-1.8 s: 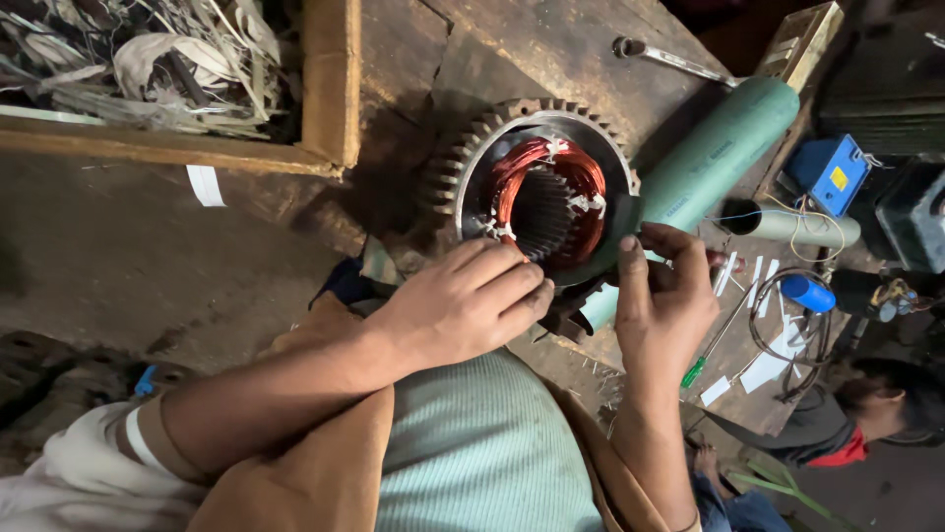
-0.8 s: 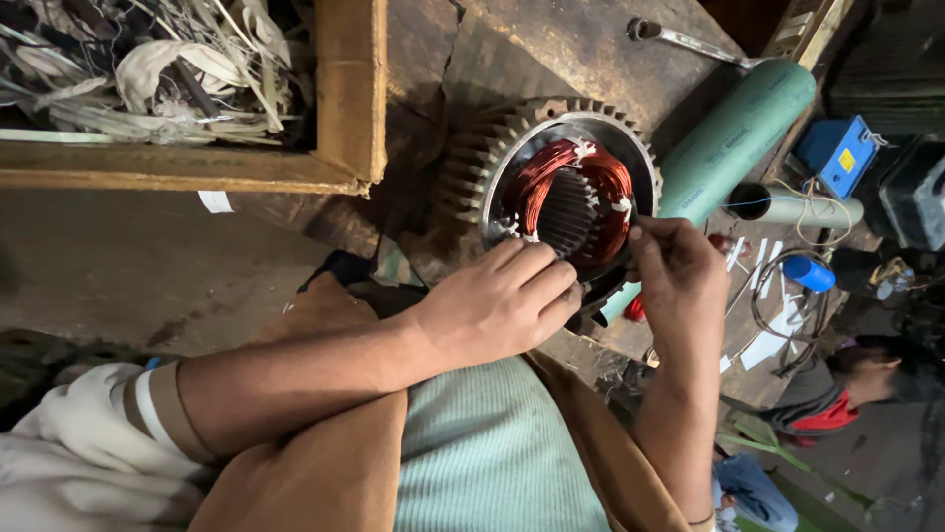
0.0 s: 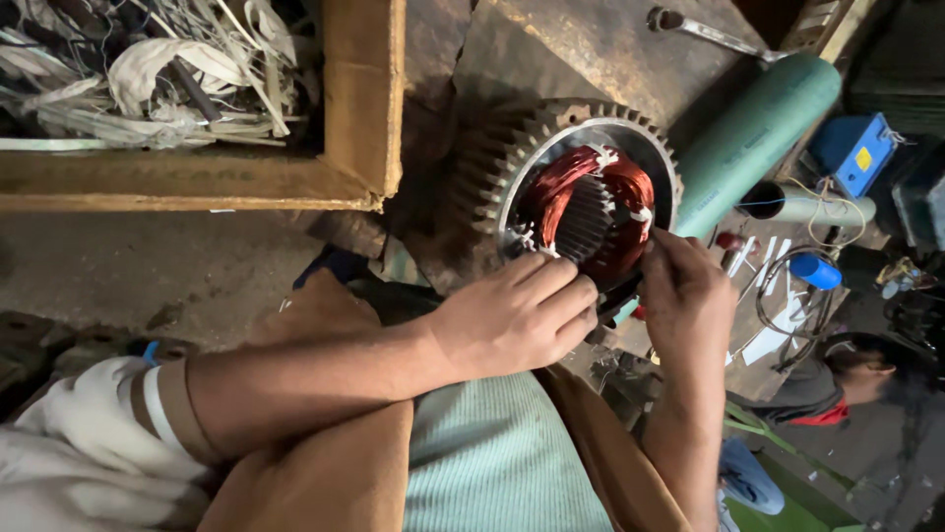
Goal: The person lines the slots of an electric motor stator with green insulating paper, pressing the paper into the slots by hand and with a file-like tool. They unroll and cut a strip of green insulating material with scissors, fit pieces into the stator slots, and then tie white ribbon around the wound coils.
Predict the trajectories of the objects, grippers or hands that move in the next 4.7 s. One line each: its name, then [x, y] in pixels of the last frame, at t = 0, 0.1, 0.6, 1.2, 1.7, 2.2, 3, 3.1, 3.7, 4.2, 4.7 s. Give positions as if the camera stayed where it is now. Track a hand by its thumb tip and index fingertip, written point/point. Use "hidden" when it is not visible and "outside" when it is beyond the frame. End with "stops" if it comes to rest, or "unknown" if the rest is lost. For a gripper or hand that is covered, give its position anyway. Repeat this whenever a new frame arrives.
green insulating paper strip: [617, 287] [617, 291] [623, 279] [614, 282] [606, 286] [565, 282] [559, 265] [554, 265] [540, 277] [532, 278] [541, 281]
left hand: [571, 323]/[571, 309] [569, 324]/[569, 309] [570, 305]/[585, 284] [545, 319]/[569, 288] [537, 311]/[572, 277] [539, 254]/[515, 234] [531, 257]/[508, 248] [528, 257]/[506, 254] [531, 263]/[510, 256] [520, 262]/[511, 280] [514, 265]/[492, 251]
right hand: [653, 249]/[652, 229] [654, 251]/[655, 230] [655, 238]/[657, 213] [573, 211]/[605, 128] [626, 234]/[646, 135] [587, 293]/[587, 267] [605, 301]/[585, 274] [604, 297]/[585, 271] [600, 289]/[584, 278] [604, 293]/[580, 280] [598, 286]/[587, 275]

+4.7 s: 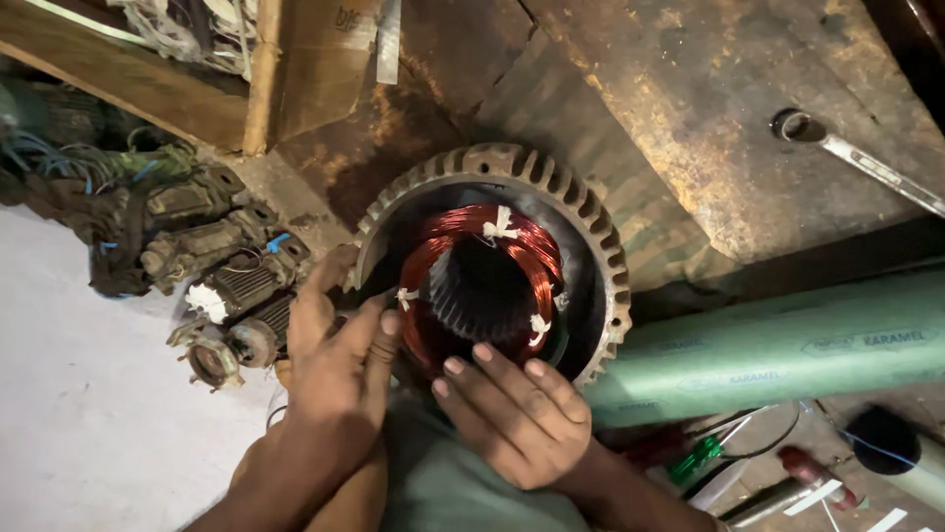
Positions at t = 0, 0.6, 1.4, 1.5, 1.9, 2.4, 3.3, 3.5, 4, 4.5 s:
green insulating paper strip: [402, 352] [422, 365] [482, 392] [496, 392] [501, 403] [488, 398] [472, 390] [472, 391] [483, 397] [486, 394]
left hand: [391, 321]/[389, 296] [402, 318]/[399, 280] [370, 381]/[398, 346] [386, 396]/[427, 373] [393, 396]/[431, 377] [392, 405]/[428, 374] [402, 406]/[417, 363] [395, 393]/[418, 364] [389, 403]/[428, 379] [373, 396]/[424, 377]
right hand: [461, 399]/[445, 377] [459, 386]/[452, 365] [556, 391]/[582, 377] [571, 391]/[592, 383] [560, 401]/[587, 381] [565, 402]/[590, 365] [523, 392]/[566, 364] [534, 398]/[573, 371] [546, 416]/[613, 374] [550, 404]/[598, 342]

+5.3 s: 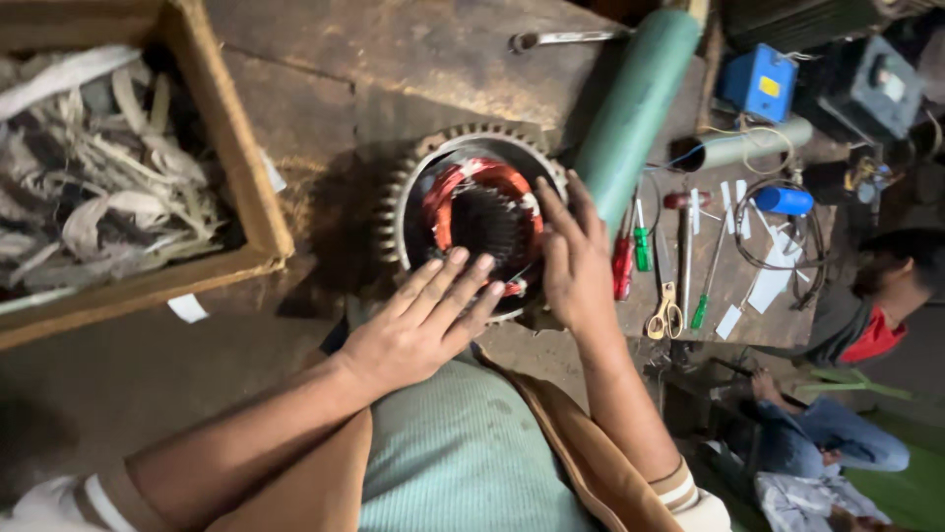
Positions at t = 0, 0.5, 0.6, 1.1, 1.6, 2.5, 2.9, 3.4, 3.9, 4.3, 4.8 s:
brass-handled scissors: [666, 291] [666, 291] [666, 291] [666, 291] [666, 291] [659, 290] [694, 287] [593, 293] [625, 285] [612, 270] [613, 276]
green insulating paper strip: [517, 276] [519, 275] [522, 272] [522, 271] [523, 275] [526, 271] [526, 271] [545, 245] stops
left hand: [472, 325]/[494, 279] [481, 335]/[496, 281] [481, 328]/[497, 279] [484, 322]/[495, 276] [494, 324]/[500, 278] [642, 201]/[651, 117] [586, 201]/[571, 122] [528, 299]/[540, 251] stops
right hand: [554, 236]/[543, 186] [694, 229]/[732, 136] [671, 206]/[737, 116] [575, 204]/[621, 83] [632, 278]/[644, 246] [651, 308]/[656, 305] [673, 339]/[669, 338] [598, 354]/[615, 354] [649, 343]/[651, 344] [640, 303]/[653, 326] [636, 303]/[644, 319]

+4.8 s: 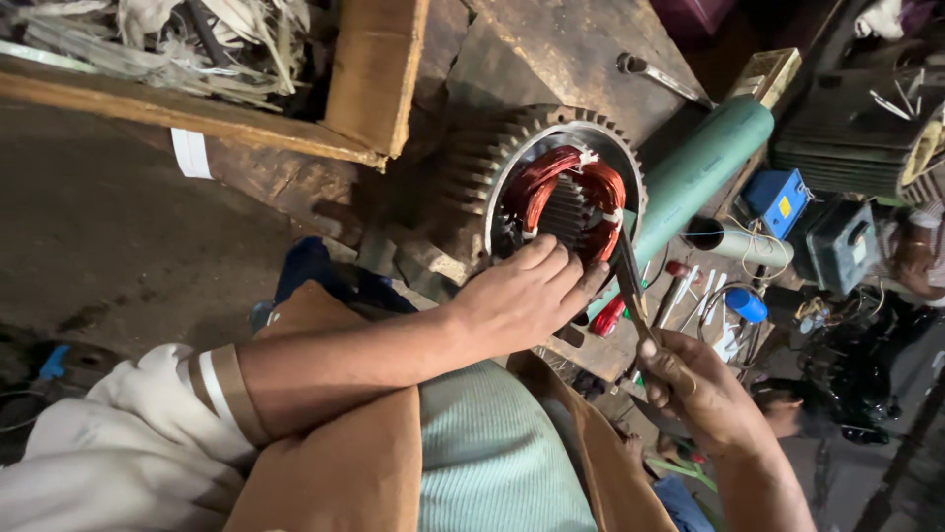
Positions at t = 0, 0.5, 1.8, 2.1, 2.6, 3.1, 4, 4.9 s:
brass-handled scissors: [638, 313] [648, 300] [557, 334] [547, 335] [540, 331] [670, 349] [734, 360] [716, 356]
green insulating paper strip: [598, 260] hidden [578, 282] [577, 281] [591, 287] [598, 293] [611, 302] [595, 289]
small green paper offcut: hidden hidden [473, 251] [472, 246] hidden hidden [392, 56] [392, 56]
left hand: [566, 305]/[598, 260] [568, 307]/[613, 261] [502, 284]/[515, 252] [500, 278]/[509, 254] [500, 248]/[499, 243] [665, 296]/[688, 258] [598, 318]/[610, 277] [578, 304]/[593, 269]
right hand: [646, 344]/[640, 361] [648, 350]/[643, 372] [570, 397]/[563, 418] [551, 394]/[555, 418] [530, 401]/[546, 415] [630, 366]/[640, 382] [783, 381]/[784, 364] [770, 397]/[774, 375]

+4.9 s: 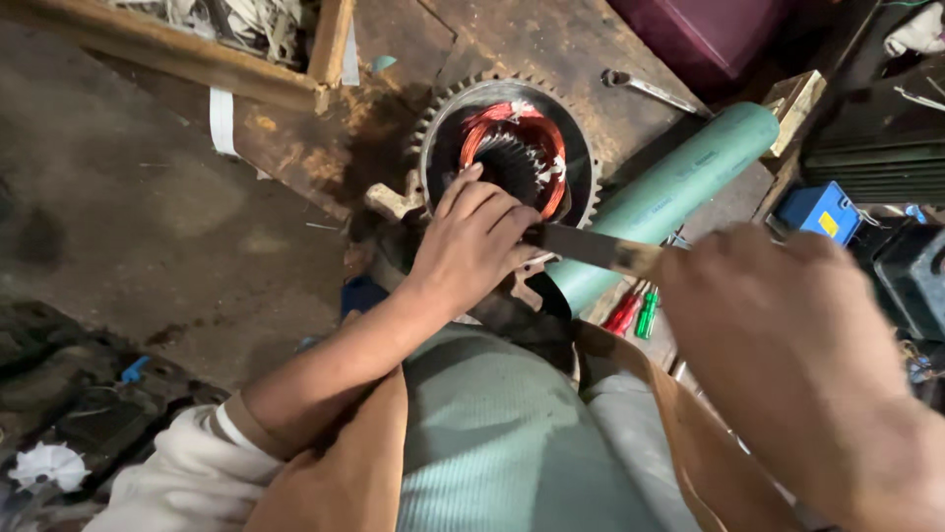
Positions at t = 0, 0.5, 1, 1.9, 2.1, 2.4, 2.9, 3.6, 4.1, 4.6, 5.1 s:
brass-handled scissors: [628, 257] [721, 319] [666, 319] stops
green insulating paper strip: [532, 226] [527, 226] [524, 224] [521, 221] [518, 221] [513, 221] [506, 222] [510, 233] [513, 228] [518, 229] [524, 232]
left hand: [527, 256]/[533, 210] [488, 266]/[497, 216] [486, 268]/[496, 218] [468, 267]/[489, 224] [477, 267]/[491, 219] [469, 266]/[485, 218] [469, 266]/[487, 217] [463, 259]/[492, 218] [460, 260]/[489, 221] [477, 219]/[495, 220] [468, 220]/[504, 236]
right hand: [733, 340]/[731, 309] [692, 350]/[718, 353] [734, 266]/[755, 246] [581, 123]/[640, 54] [516, 128]/[566, 65] [537, 197]/[569, 136] [479, 283]/[508, 229] [472, 278]/[536, 232] [475, 274]/[541, 222] [476, 275]/[545, 220] [473, 275]/[531, 227]

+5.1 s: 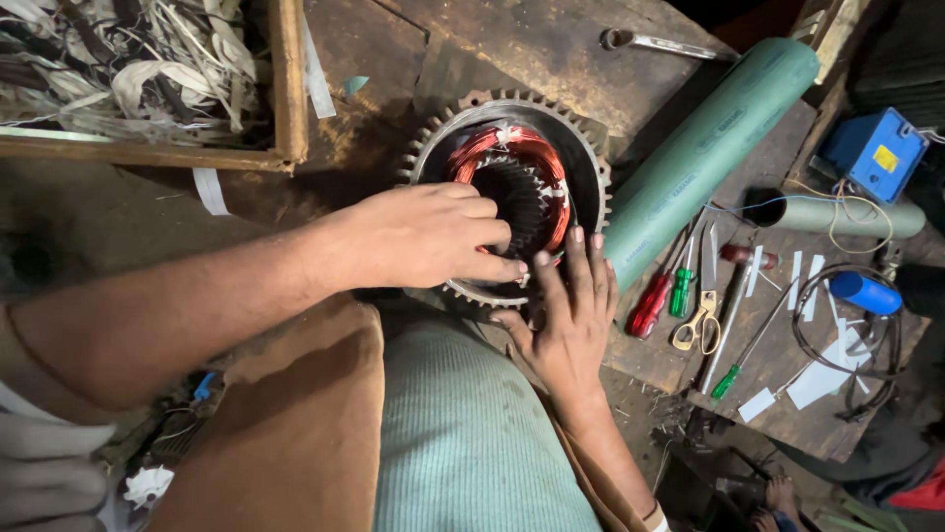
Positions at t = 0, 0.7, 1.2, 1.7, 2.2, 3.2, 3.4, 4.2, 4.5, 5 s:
green insulating paper strip: [537, 265] [536, 263] [542, 262] [541, 265] [509, 276] stops
roll of green insulating paper: [701, 160] [701, 160] [701, 160] [701, 160] [701, 160] [701, 160] [701, 160] [701, 160] [678, 186] [778, 266]
left hand: [476, 266]/[516, 273] [467, 247]/[491, 249] [485, 319]/[515, 234] [485, 315]/[522, 234] [469, 260]/[424, 149] [487, 266]/[454, 165] [481, 253]/[446, 156] [460, 265]/[428, 154] [463, 267]/[443, 174] [691, 399]/[786, 445]
right hand: [491, 309]/[544, 252] [492, 310]/[521, 262] [493, 308]/[525, 260] [493, 311]/[528, 260] [506, 317]/[547, 259] [514, 333]/[543, 283] [520, 328]/[547, 282] [532, 319]/[572, 282] [565, 325]/[608, 288] [849, 458]/[885, 425]

